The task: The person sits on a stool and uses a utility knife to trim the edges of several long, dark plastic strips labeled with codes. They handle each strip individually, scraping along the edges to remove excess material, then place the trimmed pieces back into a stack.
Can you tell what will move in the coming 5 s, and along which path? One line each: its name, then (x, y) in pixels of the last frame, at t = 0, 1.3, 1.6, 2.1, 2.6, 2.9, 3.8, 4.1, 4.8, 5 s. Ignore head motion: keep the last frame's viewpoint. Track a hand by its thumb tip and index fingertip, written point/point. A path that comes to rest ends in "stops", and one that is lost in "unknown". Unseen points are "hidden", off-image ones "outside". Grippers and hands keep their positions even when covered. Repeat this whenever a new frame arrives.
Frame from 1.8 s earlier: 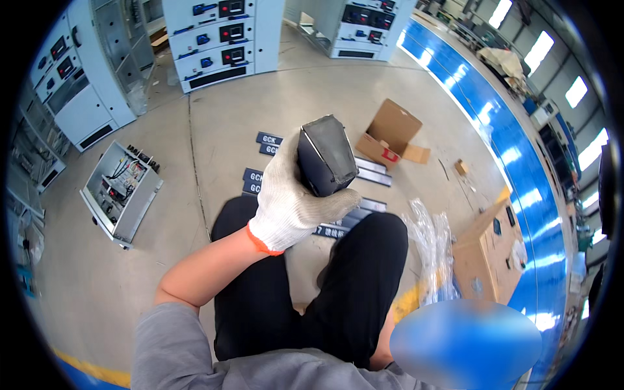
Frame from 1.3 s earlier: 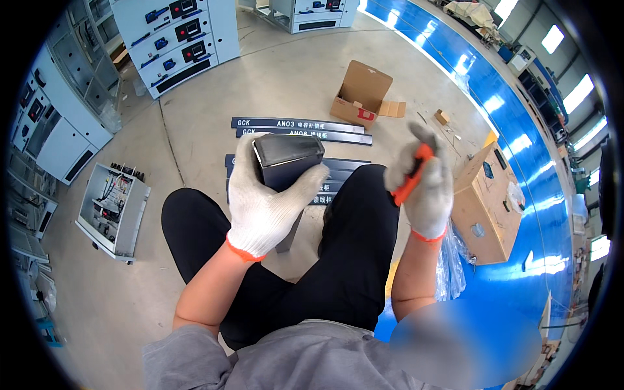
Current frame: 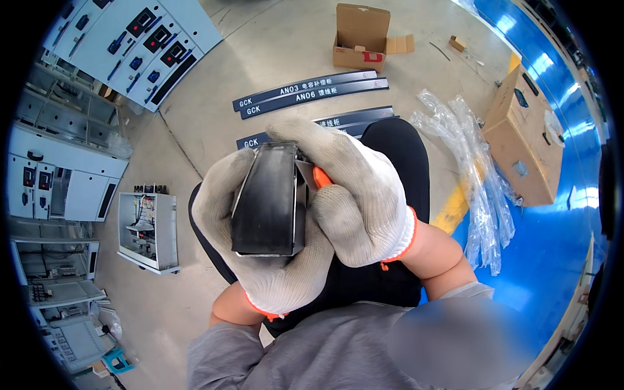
long dark plastic strip with end cap: (270, 202) (265, 192) (271, 210) (277, 229) (289, 246) (294, 249) (298, 248) (285, 244) (287, 251) (302, 251)
orange utility knife: (322, 178) (324, 166) (315, 180) (314, 196) (320, 202) (324, 203) (338, 191) (346, 198) (344, 196) (340, 188)
left hand: (321, 215)/(236, 163) (321, 211)/(208, 154) (318, 222)/(234, 179) (330, 238)/(279, 188) (340, 233)/(291, 196) (343, 234)/(292, 188) (334, 233)/(283, 167) (319, 245)/(240, 175) (324, 227)/(267, 186) (340, 252)/(277, 180)
right hand: (320, 190)/(287, 128) (330, 195)/(291, 144) (326, 195)/(278, 139) (324, 212)/(272, 145) (325, 214)/(278, 172) (332, 212)/(281, 178) (348, 206)/(306, 173) (333, 209)/(299, 170) (329, 213)/(296, 170) (333, 202)/(306, 172)

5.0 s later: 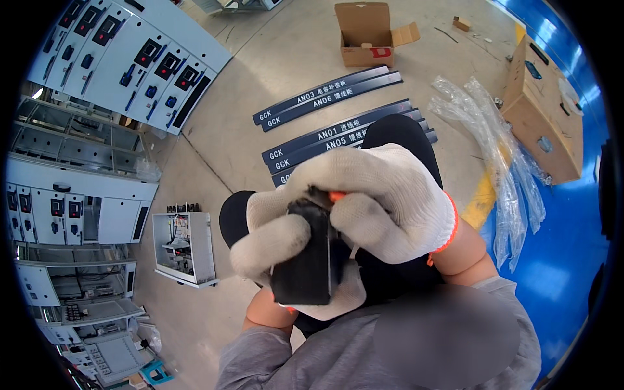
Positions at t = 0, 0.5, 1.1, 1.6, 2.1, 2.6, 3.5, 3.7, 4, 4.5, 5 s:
long dark plastic strip with end cap: (311, 256) (263, 227) (246, 231) (249, 236) (268, 247) (270, 233) (278, 245) (283, 249) (315, 249) (358, 267) (316, 230)
orange utility knife: (336, 197) (334, 203) (318, 236) (321, 240) (338, 243) (333, 203) (357, 237) (372, 241) (406, 243) (428, 247) (423, 226)
left hand: (350, 255)/(281, 195) (302, 237)/(246, 180) (233, 240)/(216, 195) (243, 237)/(224, 191) (264, 233)/(245, 195) (273, 251)/(253, 194) (247, 250)/(232, 199) (284, 261)/(267, 194) (360, 276)/(308, 206) (375, 280)/(352, 242) (338, 247)/(306, 207)
right hand: (329, 211)/(304, 186) (330, 221)/(286, 170) (326, 243)/(259, 185) (326, 249)/(261, 190) (332, 259)/(275, 204) (318, 220)/(284, 175) (340, 251)/(287, 203) (357, 254)/(312, 212) (381, 257)/(353, 206) (414, 251)/(377, 230) (364, 259)/(338, 233)

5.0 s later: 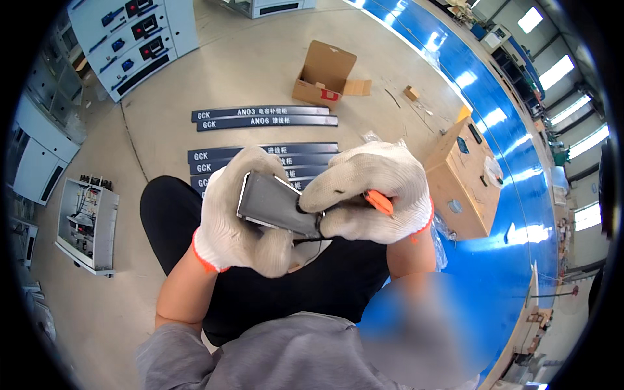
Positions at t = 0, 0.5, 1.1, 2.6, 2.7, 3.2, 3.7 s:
long dark plastic strip with end cap: (279, 207) (266, 146) (276, 134) (276, 138) (282, 143) (268, 139) (267, 142)
orange utility knife: (378, 202) (364, 134) (355, 160) (361, 156) (362, 166) (342, 135) (323, 167)
left hand: (292, 226)/(278, 183) (250, 145)/(260, 112) (269, 145)/(275, 107) (276, 147)/(275, 112) (285, 150)/(280, 115) (256, 120)/(251, 99) (239, 86)/(274, 95)
right hand: (326, 228)/(316, 199) (312, 148)/(318, 137) (317, 146)/(314, 129) (319, 153)/(324, 131) (322, 157)/(327, 138) (328, 128)/(329, 126) (291, 171)/(302, 157)

